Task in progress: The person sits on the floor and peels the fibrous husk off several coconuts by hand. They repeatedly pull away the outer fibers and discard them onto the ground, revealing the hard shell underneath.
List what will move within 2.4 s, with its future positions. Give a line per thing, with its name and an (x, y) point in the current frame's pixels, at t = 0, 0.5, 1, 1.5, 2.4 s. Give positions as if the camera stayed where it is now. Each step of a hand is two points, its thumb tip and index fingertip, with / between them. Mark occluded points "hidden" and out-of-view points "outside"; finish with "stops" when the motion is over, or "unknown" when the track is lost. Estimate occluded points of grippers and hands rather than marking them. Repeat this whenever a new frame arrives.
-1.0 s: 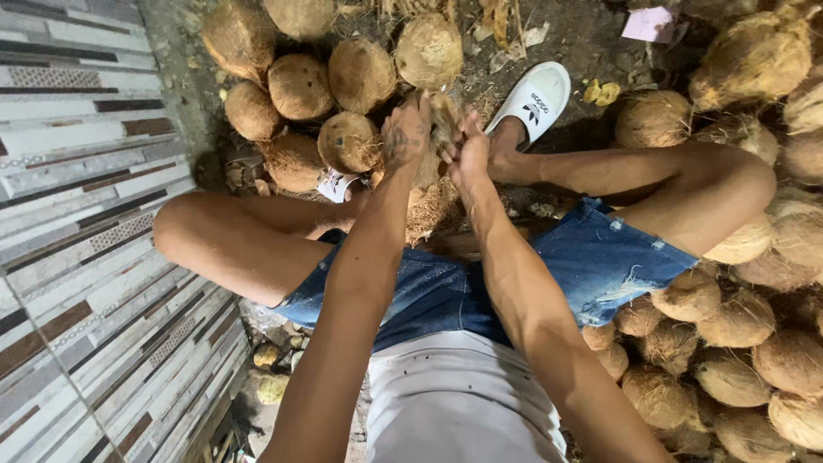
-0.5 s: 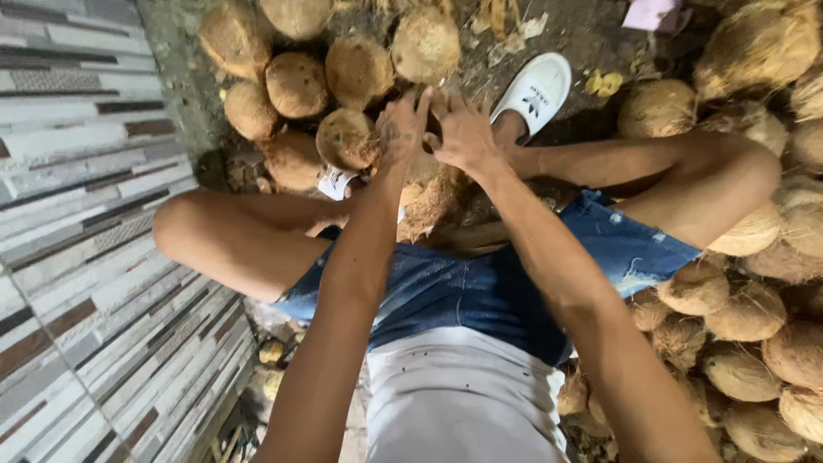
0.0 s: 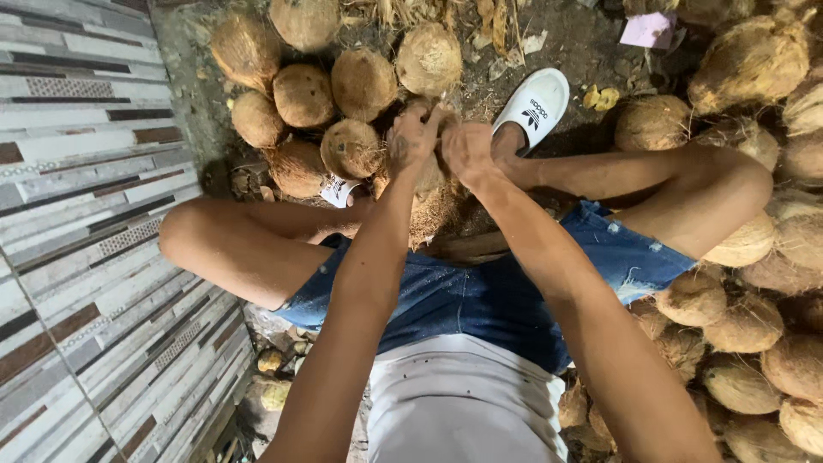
partly husked brown coconut: (428, 157) (429, 159) (403, 170) (409, 176) (415, 179)
left hand: (452, 110)/(435, 118) (454, 119)/(439, 133) (401, 87)/(396, 127) (430, 123)/(382, 127) (442, 125)/(377, 115)
right hand: (458, 139)/(465, 138) (438, 148)/(450, 156) (420, 154)/(422, 184) (404, 149)/(406, 171) (407, 156)/(403, 178)

